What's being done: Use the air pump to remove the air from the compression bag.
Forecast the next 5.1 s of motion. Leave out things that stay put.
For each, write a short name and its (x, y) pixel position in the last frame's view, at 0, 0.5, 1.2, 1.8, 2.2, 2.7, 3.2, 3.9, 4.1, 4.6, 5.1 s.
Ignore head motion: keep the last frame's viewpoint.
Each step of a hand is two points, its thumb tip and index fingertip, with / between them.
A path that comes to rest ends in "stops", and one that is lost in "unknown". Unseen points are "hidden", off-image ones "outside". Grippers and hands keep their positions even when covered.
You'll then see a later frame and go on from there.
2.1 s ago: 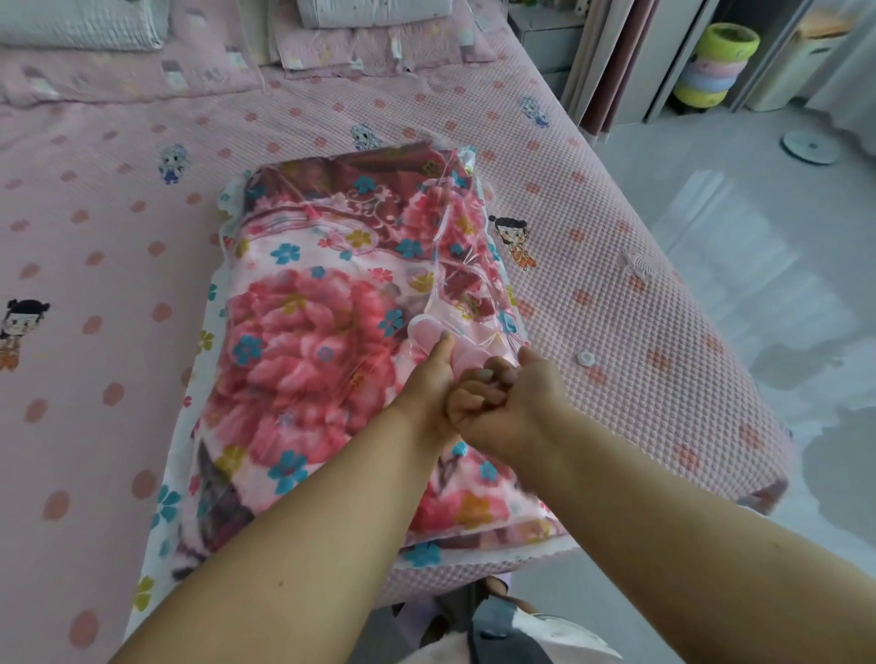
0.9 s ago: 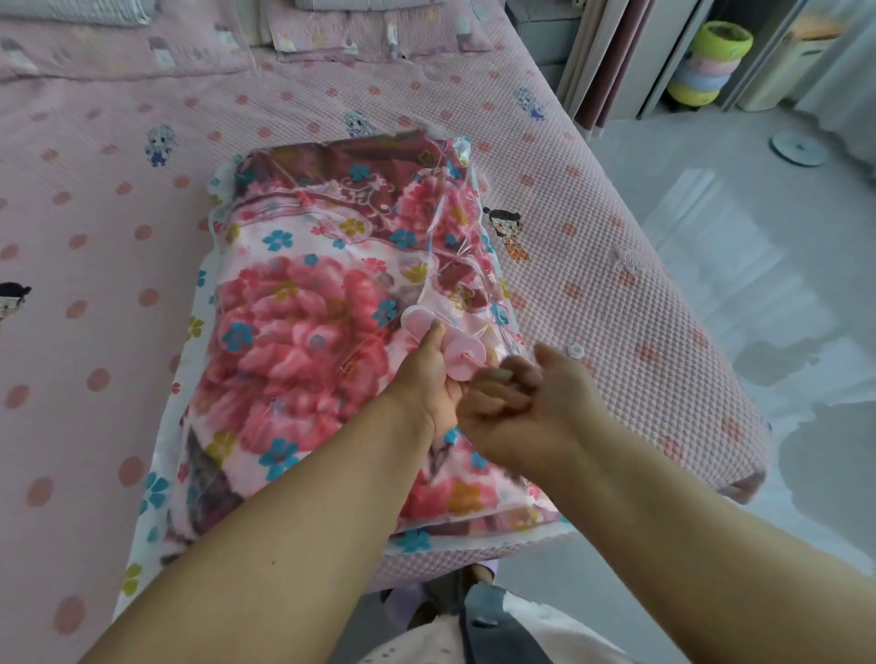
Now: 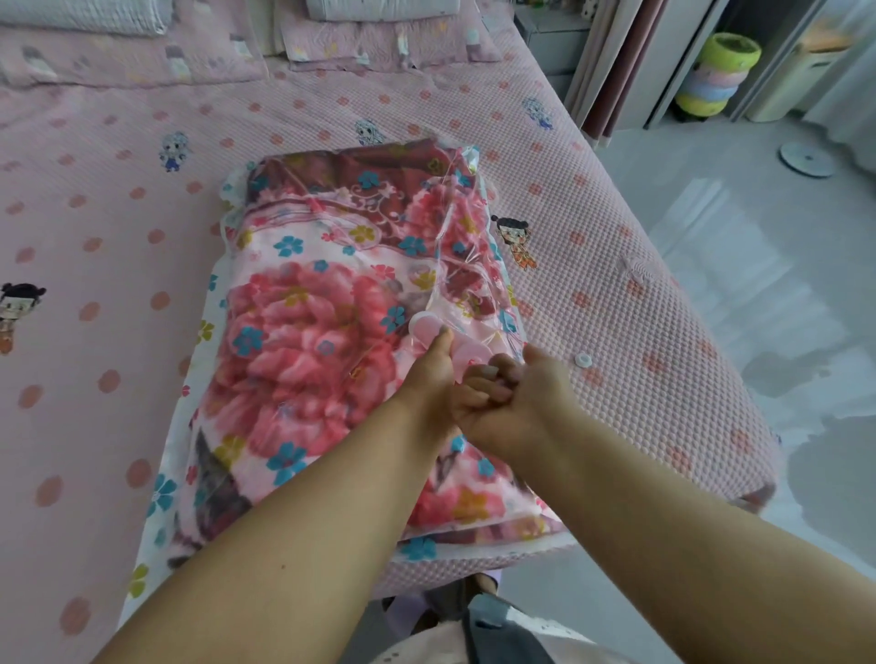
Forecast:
left hand: (454, 324)/(500, 363) (454, 322)/(502, 366) (451, 323)/(507, 360) (453, 320)/(498, 358) (458, 324)/(505, 367) (442, 327)/(482, 350) (442, 326)/(480, 344) (451, 319)/(500, 354) (449, 329)/(488, 351) (453, 320)/(497, 353) (458, 323)/(501, 363)
right hand: (525, 348)/(515, 382) (531, 338)/(522, 374) (533, 345)/(531, 376) (545, 343)/(549, 382) (548, 339)/(549, 377) (577, 352)/(586, 411) (583, 360)/(594, 415) (547, 334)/(539, 375) (581, 356)/(590, 405) (560, 343)/(561, 378) (535, 334)/(525, 364)

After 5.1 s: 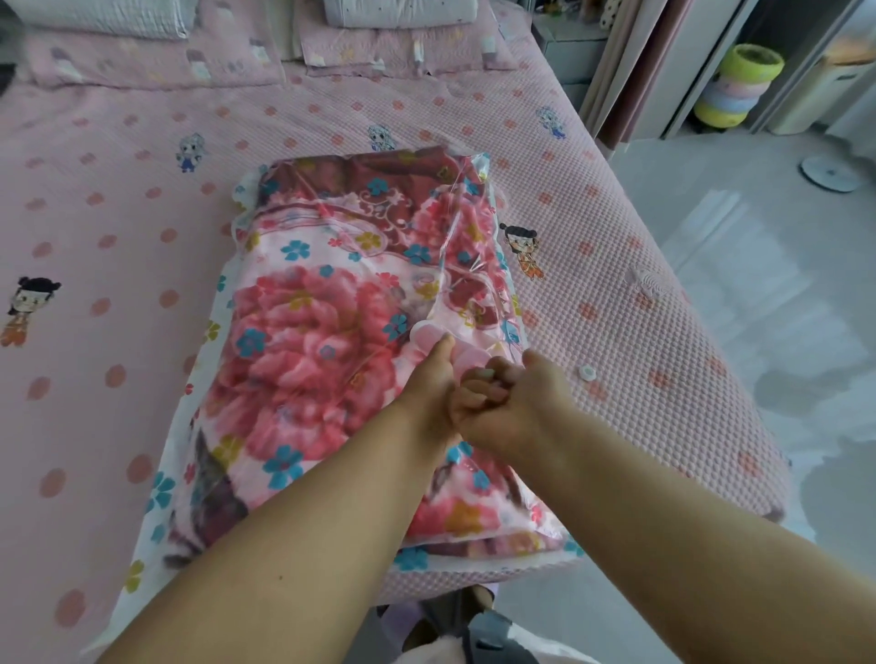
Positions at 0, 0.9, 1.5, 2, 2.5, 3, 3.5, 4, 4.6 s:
left hand: (456, 333)/(497, 376) (455, 334)/(478, 371) (445, 333)/(483, 354) (441, 337)/(478, 359) (442, 338)/(481, 364) (448, 334)/(489, 372) (453, 335)/(493, 377) (449, 336)/(480, 375) (442, 336)/(483, 367)
right hand: (531, 348)/(516, 380) (527, 334)/(515, 374) (574, 375)/(588, 424) (582, 390)/(604, 453) (559, 373)/(563, 421) (529, 363)/(523, 398) (522, 355)/(509, 384) (520, 342)/(503, 370) (550, 374)/(554, 425)

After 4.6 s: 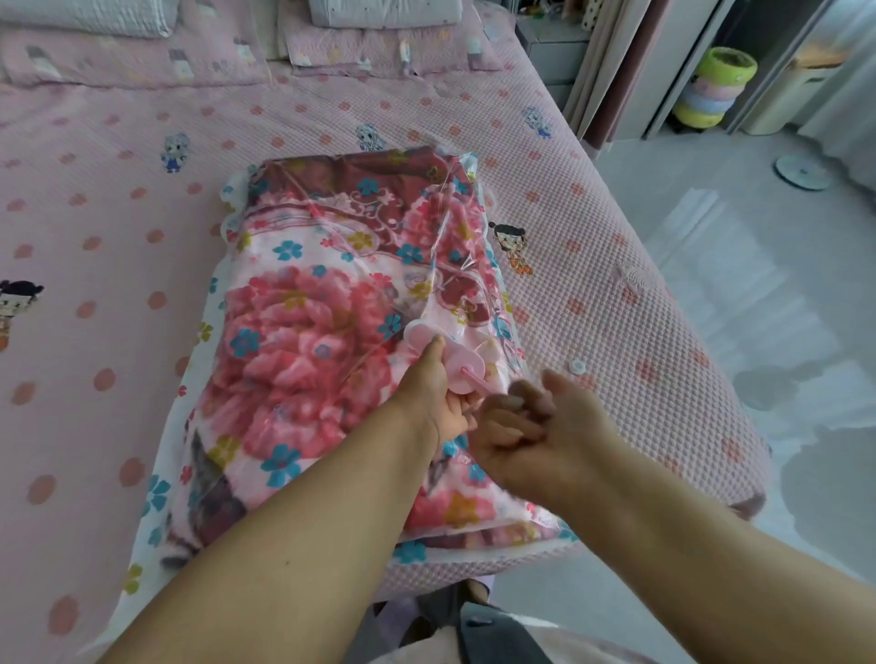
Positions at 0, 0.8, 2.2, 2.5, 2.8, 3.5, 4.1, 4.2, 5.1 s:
pink hand air pump: (463, 368) (459, 351) (463, 358) (463, 355) (466, 367) (457, 351) (458, 366) stops
right hand: (547, 363)/(553, 410) (523, 329)/(511, 364) (532, 339)/(527, 378) (529, 347)/(527, 377) (584, 379)/(610, 434) (516, 330)/(500, 361) (552, 358)/(551, 406) (572, 377)/(585, 431) (573, 375)/(594, 421)

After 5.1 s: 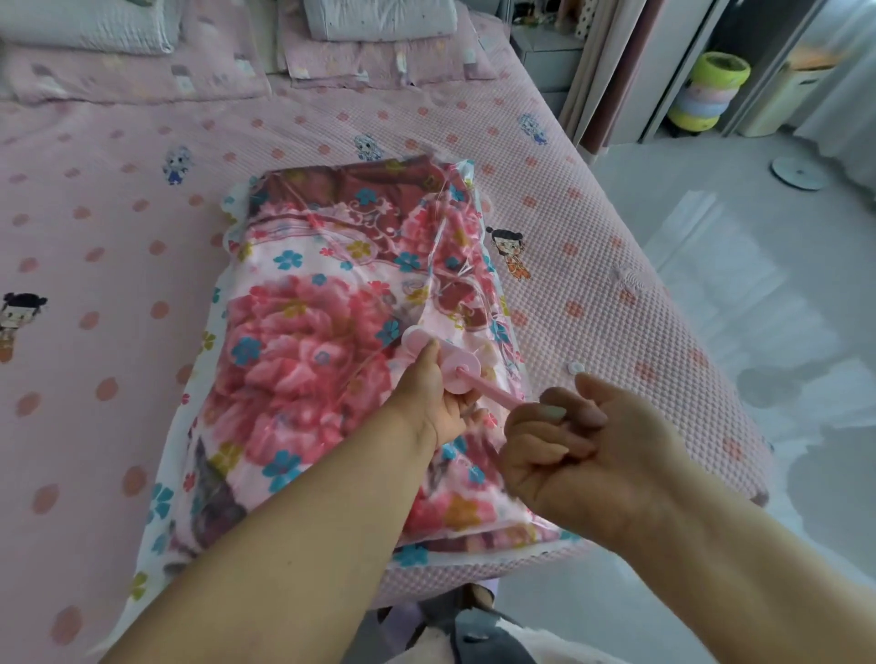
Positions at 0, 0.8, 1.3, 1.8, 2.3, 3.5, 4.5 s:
pink hand air pump: (460, 370) (460, 375) (462, 388) (469, 378) (470, 361) stops
left hand: (434, 337)/(468, 358) (434, 345)/(470, 366) (434, 353)/(470, 368) (440, 346)/(480, 366) (448, 329)/(486, 352) (446, 331)/(488, 360) (444, 334)/(482, 363)
right hand: (567, 374)/(586, 418) (551, 376)/(565, 428) (553, 401)/(567, 457) (575, 384)/(595, 436) (569, 354)/(585, 396) (568, 348)/(577, 384) (571, 343)/(590, 395)

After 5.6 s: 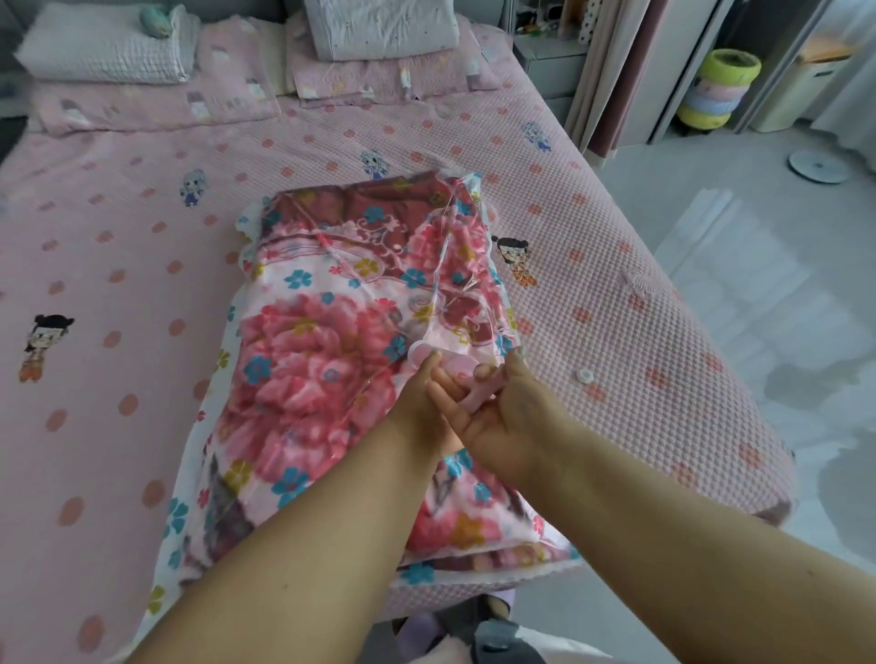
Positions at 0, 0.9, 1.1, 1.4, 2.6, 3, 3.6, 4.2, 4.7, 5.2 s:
pink hand air pump: (460, 371) (462, 372) (469, 380) (464, 372) (463, 380) (465, 381) (465, 387) (470, 391) (471, 387) (469, 382)
left hand: (446, 364)/(464, 384) (448, 347)/(484, 377) (439, 346)/(481, 372) (448, 347)/(484, 382) (447, 355)/(491, 399) (449, 358)/(487, 395) (447, 359)/(481, 390) (450, 362)/(475, 385) (450, 355)/(478, 382) (453, 353)/(484, 386)
right hand: (508, 341)/(481, 375) (520, 346)/(485, 375) (584, 361)/(556, 405) (551, 336)/(539, 396) (497, 366)/(512, 406) (503, 368)/(522, 408) (504, 367)/(528, 416) (544, 390)/(584, 449) (545, 376)/(576, 429) (527, 381)/(552, 427)

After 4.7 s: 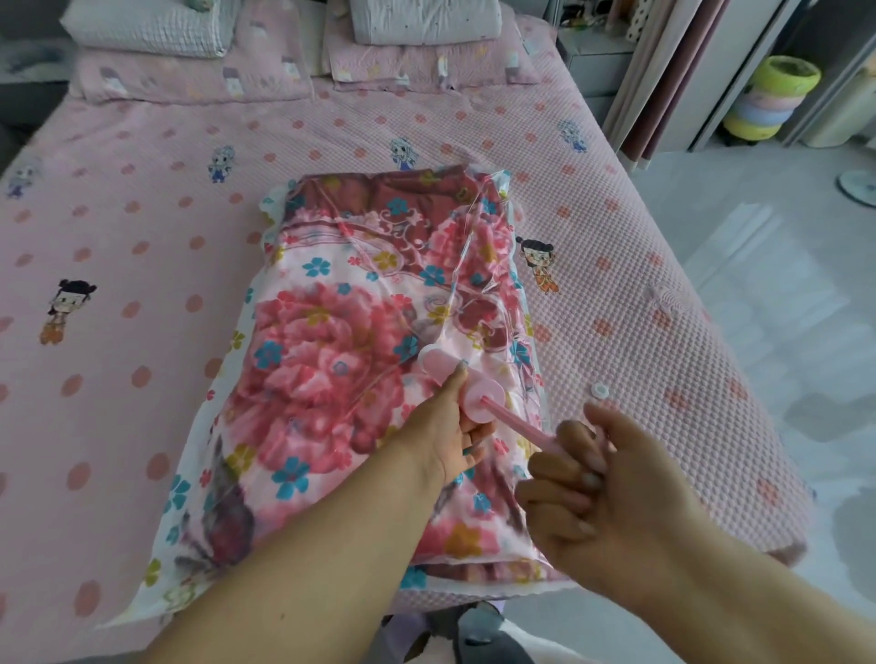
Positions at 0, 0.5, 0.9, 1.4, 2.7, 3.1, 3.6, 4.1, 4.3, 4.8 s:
left hand: (463, 361)/(489, 391) (466, 359)/(495, 395) (461, 363)/(489, 395) (460, 360)/(491, 394) (462, 366)/(493, 400) (463, 366)/(493, 398) (461, 364)/(491, 394) (467, 357)/(506, 390) (472, 361)/(495, 389) (479, 369)/(495, 392)
right hand: (562, 399)/(592, 461) (542, 402)/(565, 455) (559, 420)/(589, 477) (527, 412)/(548, 452) (544, 421)/(567, 465) (560, 422)/(586, 470) (546, 404)/(567, 446) (526, 387)/(542, 425) (556, 398)/(581, 450) (558, 409)/(594, 471)

